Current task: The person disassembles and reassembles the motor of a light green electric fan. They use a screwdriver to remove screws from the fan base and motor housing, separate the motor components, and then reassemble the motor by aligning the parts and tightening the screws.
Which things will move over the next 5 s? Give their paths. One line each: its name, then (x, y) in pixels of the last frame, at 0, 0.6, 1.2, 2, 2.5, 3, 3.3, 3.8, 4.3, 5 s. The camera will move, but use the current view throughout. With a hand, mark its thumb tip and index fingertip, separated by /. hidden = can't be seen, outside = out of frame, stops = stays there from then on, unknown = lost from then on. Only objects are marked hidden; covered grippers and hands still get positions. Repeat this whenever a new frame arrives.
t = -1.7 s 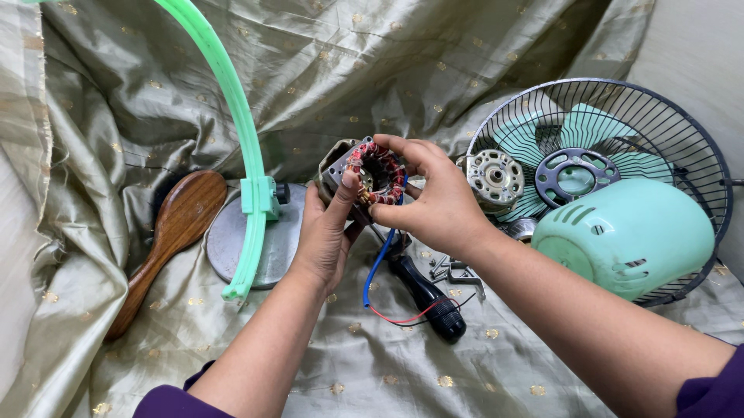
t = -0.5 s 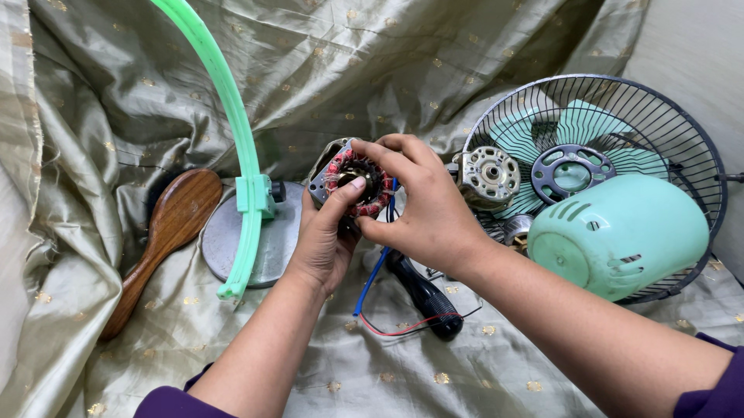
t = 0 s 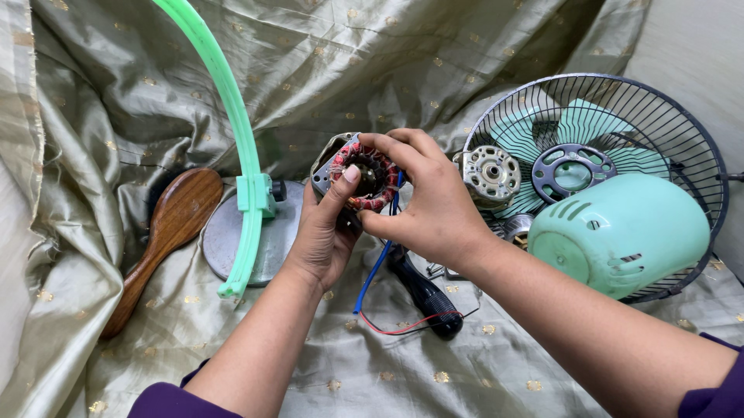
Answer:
motor body with copper coils and wires: (358, 176) (363, 173) (360, 169) (347, 196) (342, 213) (336, 217) (335, 232) (345, 235) stops
perforated metal motor end cap: (491, 174) (491, 174) (491, 174) (491, 174) (473, 177) (378, 180) (349, 206) stops
left hand: (350, 172)/(347, 153) (314, 172)/(356, 149) (348, 184)/(344, 152) (349, 187)/(340, 180) (332, 198)/(343, 204) (276, 197)/(341, 200) (273, 201)/(343, 205) (324, 208)/(346, 209) (324, 214)/(342, 209) (337, 215)/(345, 214)
right hand: (369, 215)/(363, 142) (371, 212)/(363, 134) (368, 207)/(364, 132) (387, 203)/(388, 134) (486, 203)/(465, 139) (377, 220)/(374, 129) (367, 240)/(343, 161) (376, 235)/(336, 186) (372, 238)/(345, 180) (377, 241)/(370, 169)

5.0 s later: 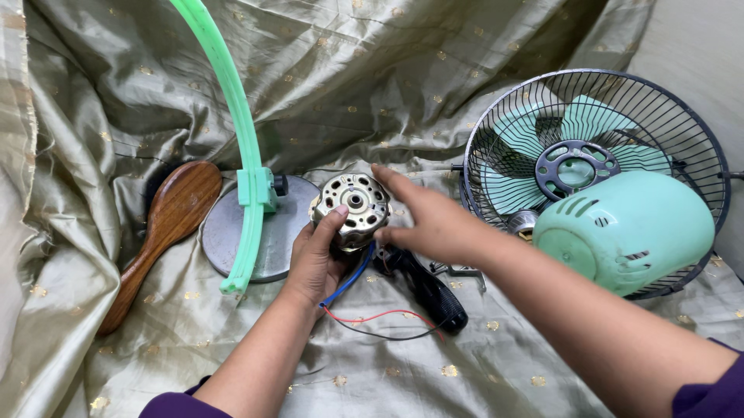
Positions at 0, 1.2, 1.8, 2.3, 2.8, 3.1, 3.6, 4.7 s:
motor body with copper coils and wires: (350, 235) (347, 231) (352, 238) (358, 237) (377, 230) (377, 230) (377, 230) hidden
perforated metal motor end cap: (352, 206) (350, 203) (354, 213) (357, 210) (380, 206) stops
black-handled screwdriver: (427, 286) (427, 286) (427, 286) (430, 288) (436, 269) (436, 279) stops
left hand: (338, 210)/(346, 208) (335, 197)/(352, 203) (344, 204)/(335, 203) (332, 197)/(324, 196) (386, 220)/(379, 172) (394, 235)/(378, 173) (387, 241)/(375, 189) (382, 240)/(377, 186)
right hand: (378, 236)/(372, 163) (388, 218)/(381, 213) (393, 234)/(392, 231) (399, 268)/(404, 214) (420, 227)/(411, 200) (405, 209)/(397, 190) (399, 197)/(402, 187) (389, 225)/(385, 213)

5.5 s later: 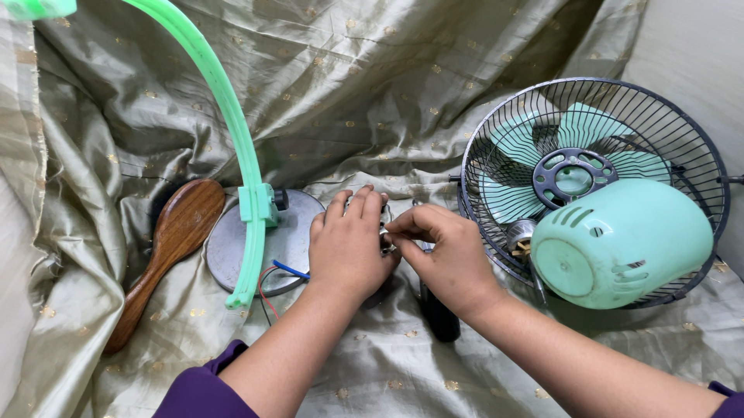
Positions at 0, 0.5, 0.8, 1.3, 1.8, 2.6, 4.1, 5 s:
motor body with copper coils and wires: hidden hidden hidden hidden hidden (375, 243) (372, 222) (364, 227)
perforated metal motor end cap: (384, 218) (384, 218) (384, 218) (384, 218) (384, 218) (372, 222) (368, 199) (365, 194)
left hand: (388, 252)/(380, 195) (380, 254)/(382, 197) (383, 265)/(379, 197) (380, 259)/(375, 195) (379, 263)/(374, 193) (371, 264)/(379, 196) (365, 239)/(377, 160) (345, 206)/(395, 194)
right hand: (397, 243)/(394, 231) (392, 249)/(395, 241) (392, 244)/(393, 237) (394, 265)/(390, 252) (396, 277)/(382, 252) (415, 292)/(387, 240) (406, 230)/(397, 192) (416, 232)/(417, 225)

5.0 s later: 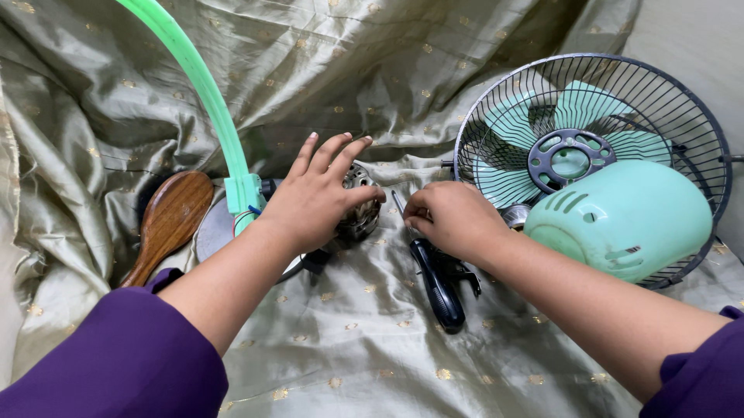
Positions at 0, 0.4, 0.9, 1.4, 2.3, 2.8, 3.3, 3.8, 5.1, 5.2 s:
left hand: (338, 201)/(387, 186) (356, 248)/(356, 182) (341, 239)/(342, 201) (335, 219)/(343, 181) (346, 226)/(355, 194) (354, 233)/(353, 199) (330, 225)/(305, 204) (363, 241)/(346, 232) (372, 232)/(376, 233) (370, 240)/(372, 238)
right hand: (411, 224)/(411, 218) (389, 225)/(385, 217) (372, 215)/(376, 223) (365, 219)/(375, 227) (371, 220)/(374, 229) (374, 220)/(376, 229) (359, 219)/(375, 230) (363, 224)/(376, 236) (395, 237)/(371, 210) (395, 237)/(370, 210)

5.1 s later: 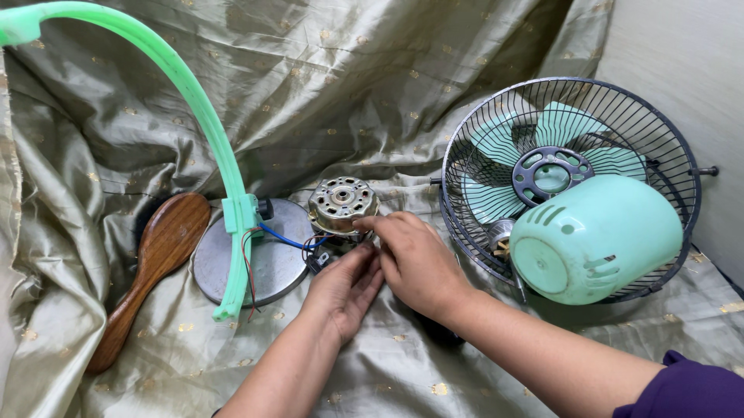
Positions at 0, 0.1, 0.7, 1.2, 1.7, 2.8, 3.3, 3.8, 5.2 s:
black-handled screwdriver: (435, 327) (435, 327) (435, 327) (435, 327) (435, 327) (435, 327) (430, 304) (426, 246) (381, 140)
left hand: (364, 246)/(368, 246) (362, 254)/(364, 251) (353, 248)/(358, 253) (349, 249)/(359, 246) (350, 251)/(360, 246) (343, 231)/(360, 247) stops
right hand: (386, 250)/(362, 224) (386, 249)/(362, 223) (378, 254)/(358, 235) (373, 257)/(357, 238) (374, 258)/(357, 237) (405, 236)/(402, 218) (395, 282)/(403, 237) (395, 216)/(389, 217) (389, 129)/(432, 47)

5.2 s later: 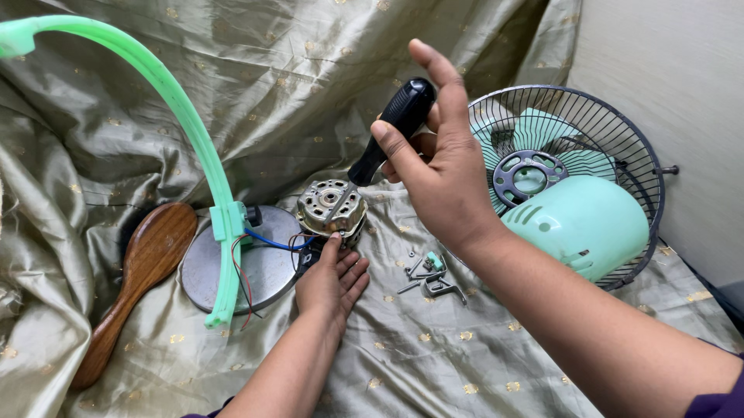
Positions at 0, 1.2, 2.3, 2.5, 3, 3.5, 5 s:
black-handled screwdriver: (384, 139) (364, 154) (337, 154) (339, 153) (332, 160) (334, 155) (316, 157)
left hand: (336, 236)/(350, 252) (338, 241)/(348, 249) (339, 251)/(344, 252) stops
right hand: (379, 132)/(419, 54) (349, 151)/(362, 72) (331, 122)/(321, 74) (318, 127)/(329, 82) (309, 125)/(326, 90) (309, 126)/(331, 88) (296, 109)/(295, 93)

